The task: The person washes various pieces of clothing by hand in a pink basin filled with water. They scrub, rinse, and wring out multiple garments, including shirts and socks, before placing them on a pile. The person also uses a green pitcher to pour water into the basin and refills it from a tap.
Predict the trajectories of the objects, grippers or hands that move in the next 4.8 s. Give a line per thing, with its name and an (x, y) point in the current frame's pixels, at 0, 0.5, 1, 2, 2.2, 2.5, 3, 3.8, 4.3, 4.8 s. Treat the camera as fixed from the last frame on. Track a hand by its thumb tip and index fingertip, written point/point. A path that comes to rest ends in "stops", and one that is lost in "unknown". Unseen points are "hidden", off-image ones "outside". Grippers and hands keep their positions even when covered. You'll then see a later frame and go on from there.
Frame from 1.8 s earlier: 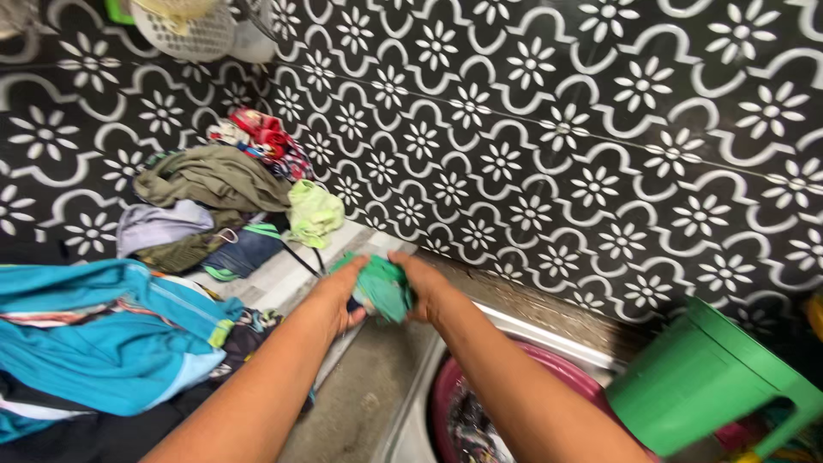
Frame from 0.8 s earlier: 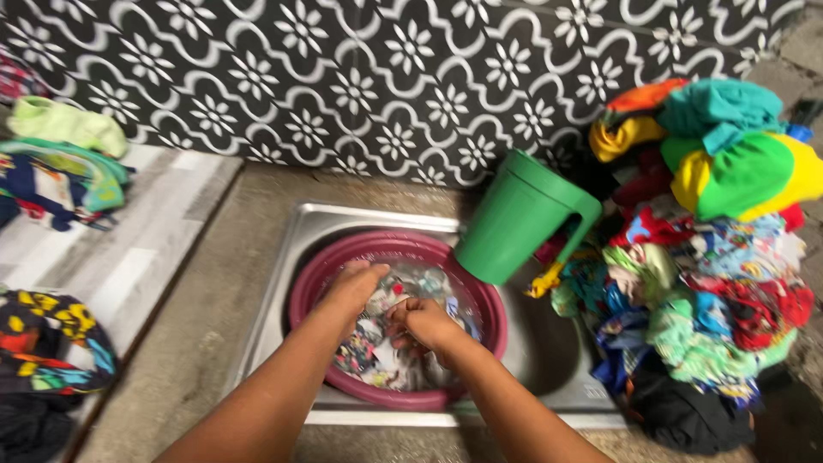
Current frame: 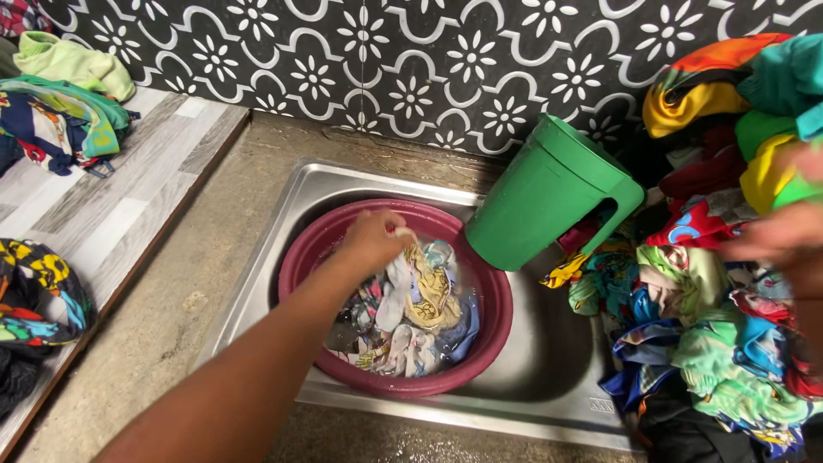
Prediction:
white-red print and black clothes bundle: (392, 351) (392, 351) (392, 351) (392, 351) (368, 325) (377, 333) (406, 245) (397, 303) (421, 204) (409, 230)
gray floral and beige clothes bundle: (411, 289) (418, 266) (388, 268) (367, 87) (379, 210) (353, 233) stops
left hand: (412, 241)/(401, 224) (402, 345)/(395, 288) (398, 348)/(389, 291) (409, 182)/(406, 181) (391, 233)/(379, 217) (380, 312)/(345, 265) (409, 168)/(427, 148) (411, 266)/(391, 237) (404, 231)/(382, 172) (372, 171)/(383, 175)
right hand: (782, 251)/(732, 209) (690, 260)/(663, 242) (558, 212)/(538, 198) (460, 284)/(453, 283) (395, 340)/(410, 328) (396, 336)/(395, 318) (402, 267)/(404, 259) (404, 307)/(411, 309) (504, 167)/(491, 172) (446, 196)/(433, 202)

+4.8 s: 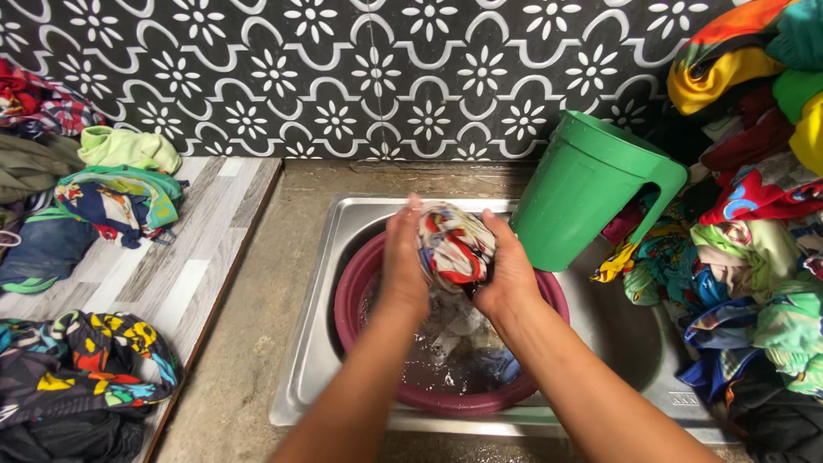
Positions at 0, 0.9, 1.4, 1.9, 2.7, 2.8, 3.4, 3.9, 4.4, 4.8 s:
white-red print and black clothes bundle: (454, 247) (431, 280) (255, 238) (72, 217) (96, 226) stops
gray floral and beige clothes bundle: (453, 324) (453, 324) (453, 324) (453, 324) (451, 309) (454, 277) (447, 284) (457, 301) (453, 209) (475, 243)
left hand: (413, 199)/(422, 198) (400, 229)/(444, 249) (216, 222)/(238, 224) (124, 199)/(45, 215) (424, 264)/(441, 269) (427, 243)/(456, 257) (440, 318)/(436, 295) (466, 314)/(418, 254) (436, 218)/(437, 204) (466, 243)/(471, 206)
right hand: (487, 210)/(474, 217) (432, 232)/(434, 245) (238, 227)/(268, 224) (279, 235)/(289, 232) (423, 251)/(437, 266) (423, 213)/(445, 237) (452, 325)/(458, 310) (453, 268)/(453, 279) (500, 129)/(489, 142) (494, 225)/(461, 226)

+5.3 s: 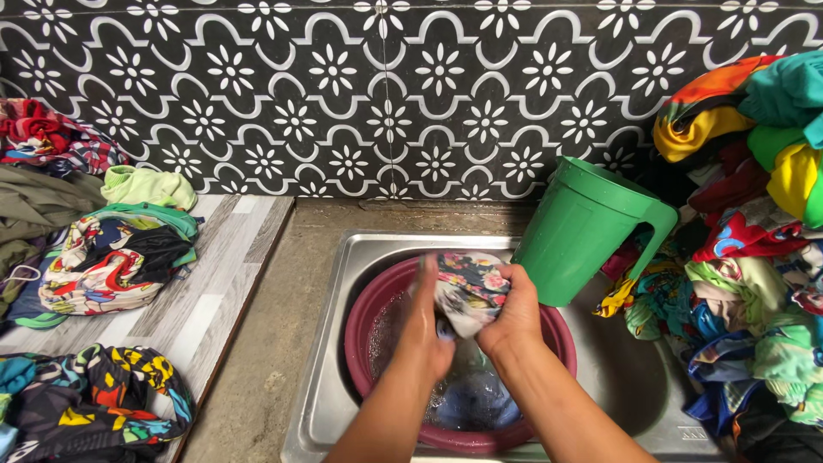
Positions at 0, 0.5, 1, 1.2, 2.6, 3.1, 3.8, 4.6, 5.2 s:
gray floral and beige clothes bundle: (469, 289) (466, 277) (472, 309) (474, 319) (113, 206) (146, 201) stops
light blue and white-teal clothes bundle: (473, 399) (473, 399) (473, 399) (473, 399) hidden (474, 378) (477, 273) (435, 273) (280, 310)
left hand: (431, 266)/(438, 261) (470, 255)/(454, 251) (463, 277)/(484, 298) (468, 288)/(487, 321) (172, 219)/(150, 216) (386, 284)/(392, 295) (510, 289)/(462, 246) (424, 244)/(399, 270) (193, 292)/(181, 319)
right hand: (498, 264)/(477, 259) (502, 256)/(485, 249) (489, 276)/(478, 275) (479, 288)/(472, 291) (365, 296)/(372, 297) (445, 337)/(442, 325) (497, 269)/(466, 272) (438, 241)/(425, 249) (247, 292)/(245, 306)

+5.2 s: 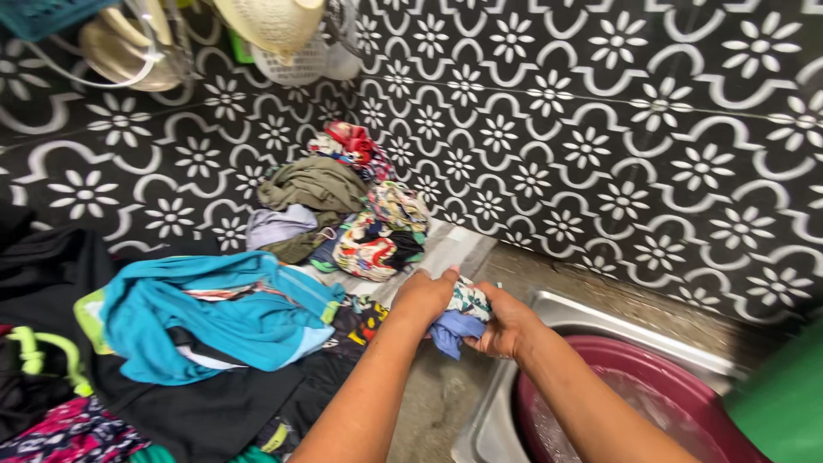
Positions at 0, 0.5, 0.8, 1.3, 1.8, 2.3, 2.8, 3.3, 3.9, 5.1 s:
light blue and white-teal clothes bundle: (460, 315) (392, 224) (381, 224) (364, 221) stops
turquoise garment: (212, 315) (212, 315) (224, 319) (291, 343) (705, 390) (674, 426) (777, 409) (732, 362) (769, 343) (729, 375)
left hand: (454, 269)/(428, 285) (389, 231)/(365, 215) (392, 230)/(369, 208) (456, 268)/(437, 239) (626, 371)/(578, 341) outside/(616, 432) outside/(640, 384) (644, 346)/(639, 317) (603, 312)/(649, 330) (669, 353)/(679, 384)
right hand: (471, 286)/(464, 296) (411, 227)/(403, 241) (391, 258)/(382, 269) (457, 256)/(446, 262) (677, 270)/(675, 286) outside/(652, 437) (690, 375)/(689, 377) (711, 366)/(662, 395) (720, 318)/(686, 318) (681, 348)/(673, 348)

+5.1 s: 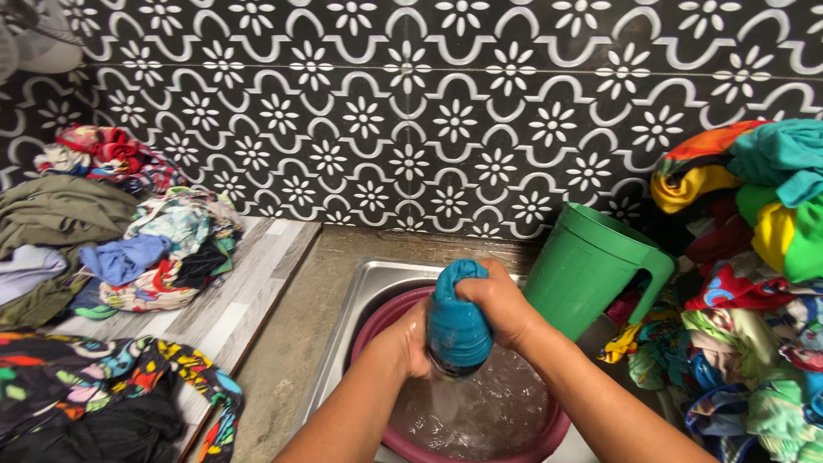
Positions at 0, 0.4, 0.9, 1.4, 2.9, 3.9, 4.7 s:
turquoise garment: (459, 318) (353, 317) (201, 246) (170, 229) (159, 225) stops
green plastic pitcher: (586, 273) (586, 273) hidden hidden (577, 281) (414, 235) (389, 253)
pink plastic basin: (463, 379) (463, 379) (463, 379) (463, 379) (463, 379) (461, 384) (556, 366)
left hand: (463, 295)/(475, 318) (300, 289)/(279, 315) (135, 273)/(101, 269) (119, 267)/(83, 268) (569, 288)/(548, 273) (404, 272)/(413, 264) (372, 299)/(385, 296)
right hand: (460, 291)/(455, 293) (361, 285)/(357, 297) (207, 218)/(202, 231) (162, 272)/(164, 232) (602, 278)/(632, 233) (555, 346)/(590, 335) (596, 276)/(615, 274)

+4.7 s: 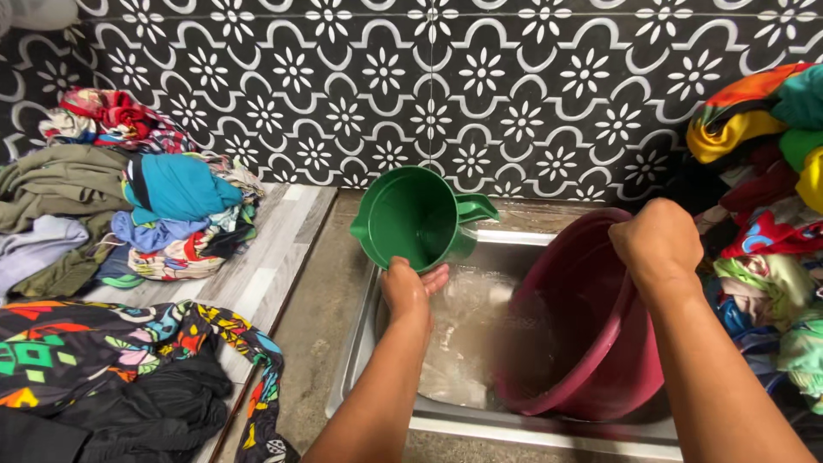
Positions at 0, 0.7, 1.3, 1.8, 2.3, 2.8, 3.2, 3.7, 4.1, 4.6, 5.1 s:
green plastic pitcher: (411, 219) (414, 226) (445, 219) (482, 274) (569, 304) outside hidden hidden outside outside outside
pink plastic basin: (585, 319) (553, 241) (486, 296) (467, 339) (480, 315) (480, 315) (480, 315) hidden hidden hidden hidden
left hand: (403, 260)/(413, 258) (412, 261)/(429, 261) (430, 261)/(441, 252) (461, 313)/(472, 303) (506, 331)/(500, 327) outside unknown
right hand: (626, 232)/(645, 229) (595, 179)/(620, 170) (593, 293)/(590, 291) (576, 322)/(599, 310) (648, 361)/(657, 342) outside unknown

